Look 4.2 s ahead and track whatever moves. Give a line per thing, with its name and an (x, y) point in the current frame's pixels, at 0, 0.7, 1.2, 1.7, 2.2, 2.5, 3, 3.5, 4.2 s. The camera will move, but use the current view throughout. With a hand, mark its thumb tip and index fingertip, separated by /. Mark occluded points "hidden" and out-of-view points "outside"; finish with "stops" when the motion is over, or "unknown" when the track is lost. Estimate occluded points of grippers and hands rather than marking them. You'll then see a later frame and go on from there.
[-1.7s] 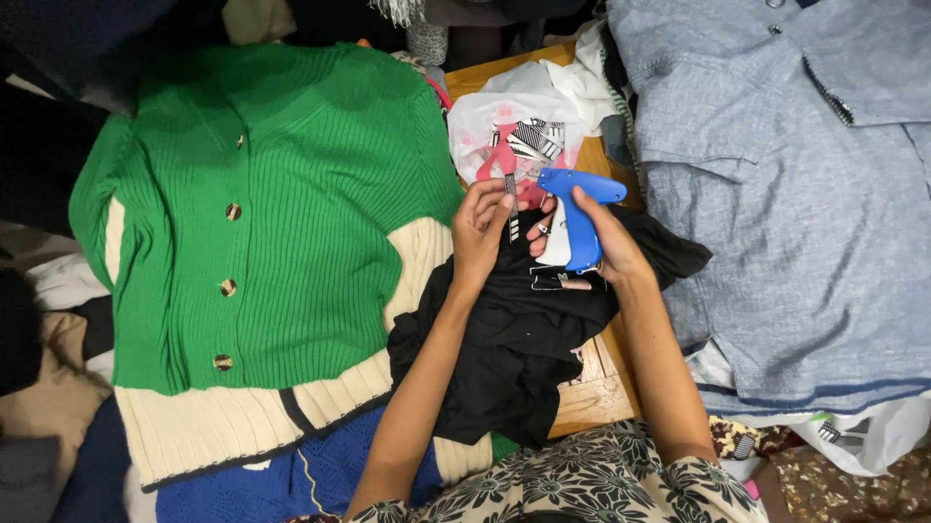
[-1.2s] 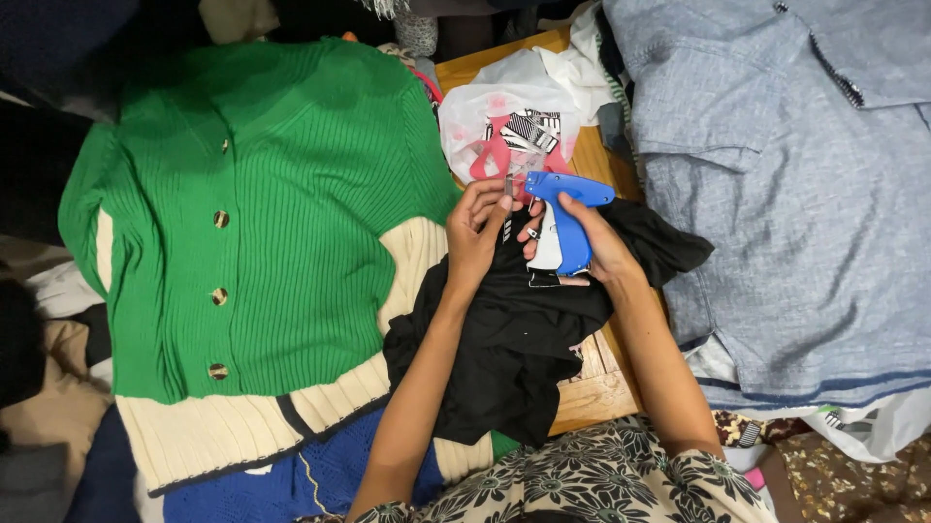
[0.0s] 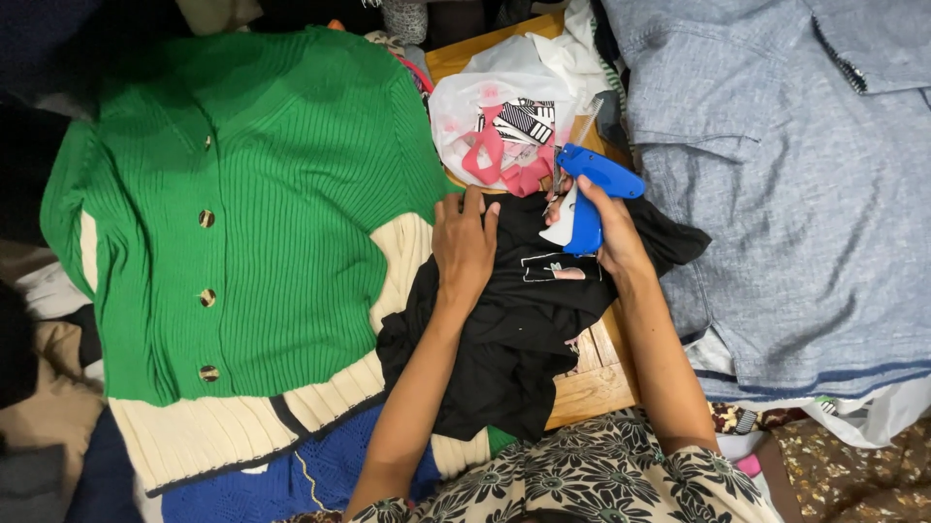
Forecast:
blue tagging gun: (588, 190) (568, 193) (547, 189) (543, 205) stops
black-and-white striped tag: (554, 180) (534, 191) (514, 192) (506, 213) (507, 212) (509, 216) (513, 219) (518, 217) (506, 227)
left hand: (495, 205)/(480, 209) (488, 209)/(508, 209) (464, 192)/(468, 173) (459, 200)/(474, 170) (472, 197)/(469, 173) (472, 193)/(472, 175) (477, 189)/(466, 180) (486, 187)/(487, 179) (502, 198)/(498, 188)
right hand: (575, 176)/(559, 184) (556, 181)/(540, 189) (540, 184)/(519, 189) (531, 202)/(510, 210) (534, 203)/(513, 211) (533, 205)/(513, 211) (536, 204)/(515, 214) (548, 203)/(523, 217) (533, 197)/(517, 223)

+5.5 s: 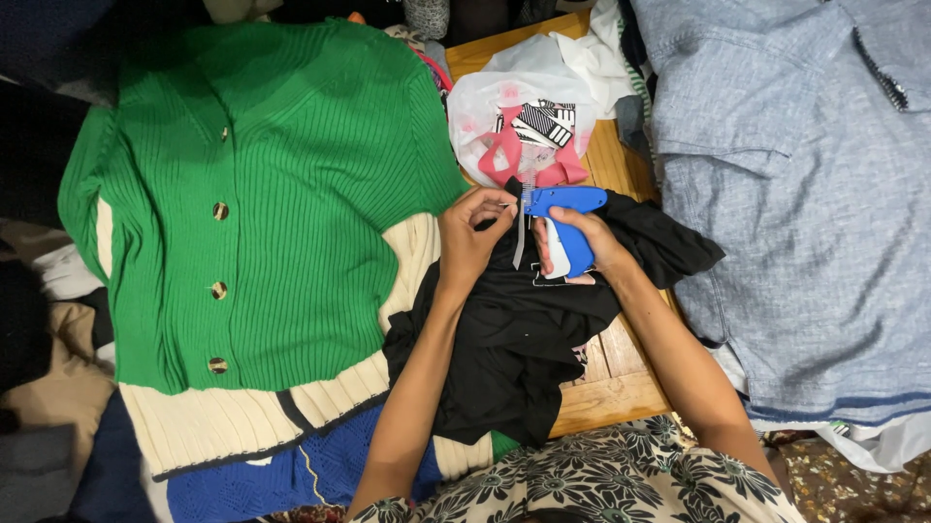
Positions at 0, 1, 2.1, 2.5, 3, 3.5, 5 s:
blue tagging gun: (561, 215) (559, 218) (547, 224) (549, 226) (551, 225) (567, 196) (537, 102)
black-and-white striped tag: (519, 235) (517, 236) (485, 223) stops
left hand: (515, 208)/(515, 198) (514, 206)/(513, 197) (460, 197)/(460, 195) (455, 202)/(454, 198) (459, 197)/(459, 194) stops
right hand: (545, 212)/(539, 238) (534, 216)/(533, 233) (526, 228)/(522, 235) (533, 229)/(526, 243) (540, 223)/(524, 245) (556, 182)/(537, 195) (538, 130)/(556, 68)

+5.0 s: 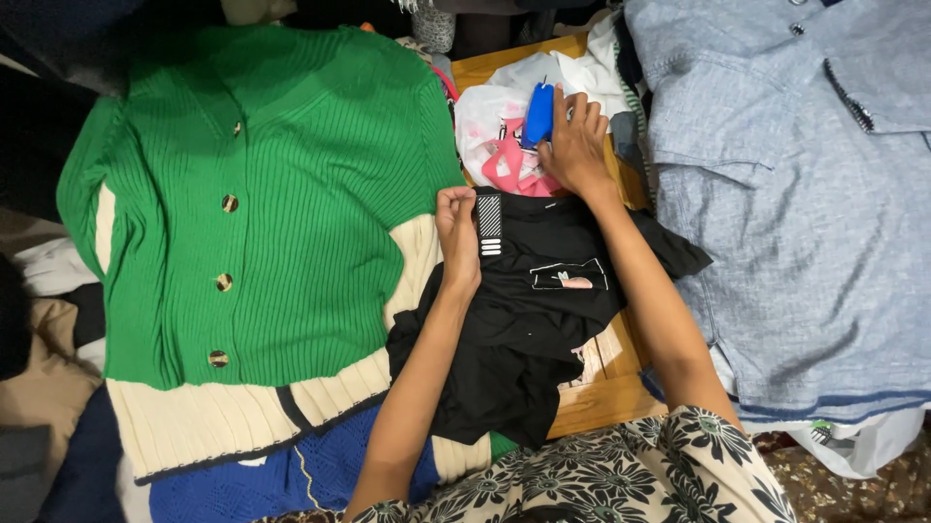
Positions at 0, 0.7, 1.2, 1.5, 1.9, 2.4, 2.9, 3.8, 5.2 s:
blue tagging gun: (540, 115) (554, 144) stops
black-and-white striped tag: (490, 224) (498, 229) (500, 231) (508, 220) (537, 223) (567, 251) hidden hidden outside
black T-shirt with carrot print: (514, 312) (522, 305) (527, 304) (536, 304) (539, 308) (539, 325) (607, 335) outside outside
left hand: (469, 195)/(468, 194) (495, 212)/(481, 184) (481, 200)/(474, 189) (480, 197)/(468, 188) (488, 262)/(460, 245) (526, 303)/(512, 271) (584, 304)/(540, 280) outside/(925, 368) (794, 7)/outside
right hand: (540, 140)/(560, 83) (613, 241)/(613, 204) (628, 209)/(636, 165) (619, 215)/(635, 238) (627, 235)/(634, 219) (593, 349)/(602, 293) (641, 320)/(632, 267) outside outside

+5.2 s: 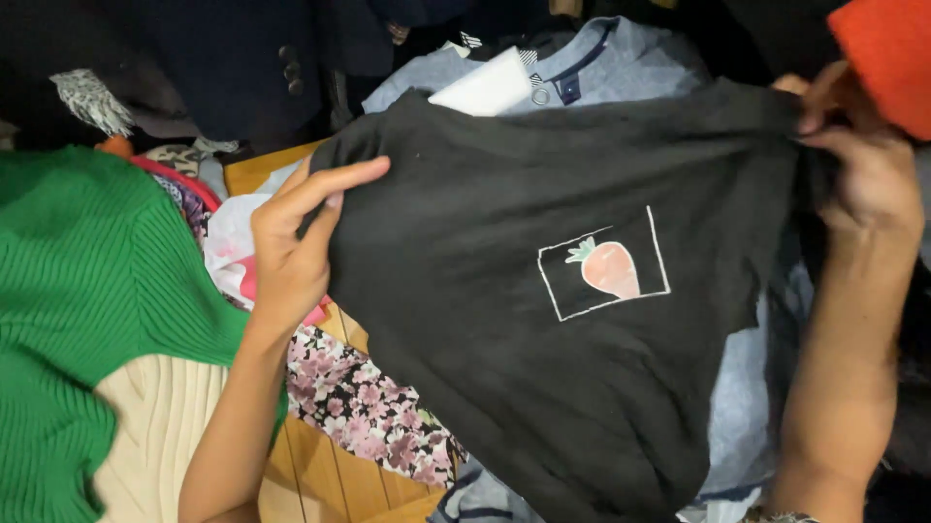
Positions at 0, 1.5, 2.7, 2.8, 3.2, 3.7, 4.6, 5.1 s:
black-and-white striped tag: (532, 70) (471, 61) (480, 79) stops
black T-shirt with carrot print: (567, 298) (539, 237) (565, 271) (560, 263) (558, 293) (548, 271) (546, 287) (556, 306)
left hand: (341, 185)/(379, 163) (381, 161)/(348, 125) (459, 284)/(438, 251) (465, 294)/(441, 246) (461, 304)/(447, 258) (441, 307)/(417, 268) (504, 364)/(511, 336) (470, 377)/(499, 367)
right hand: (808, 145)/(819, 124) (667, 96)/(678, 53) (746, 214)/(763, 201) (778, 206)/(799, 190) (603, 249)/(586, 247) (675, 210)/(669, 188) (630, 262)/(643, 249) (704, 243)/(676, 225)

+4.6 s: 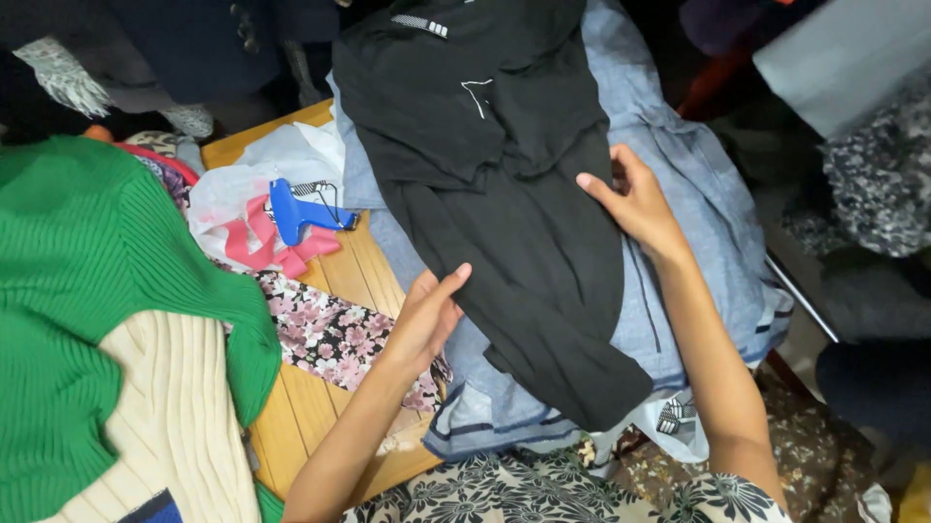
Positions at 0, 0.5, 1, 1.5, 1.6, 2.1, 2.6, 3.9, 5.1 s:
black T-shirt with carrot print: (502, 203) (509, 212) (502, 212) (544, 227) (555, 226) (577, 244) (560, 231) (508, 173) (520, 177)
left hand: (466, 266)/(473, 248) (430, 267)/(456, 258) (485, 301)/(505, 284) (441, 290)/(494, 284) (443, 292)/(495, 283) (506, 387)/(523, 363) (467, 320)/(419, 294) (392, 80)/(382, 37) (434, 142)/(376, 88)
right hand: (578, 176)/(589, 164) (637, 144)/(610, 131) (608, 173)/(593, 158) (752, 164)/(748, 177) (819, 195)/(793, 151) (794, 224)/(804, 181) (727, 228)/(768, 184) (572, 23)/outside (528, 47)/(541, 2)

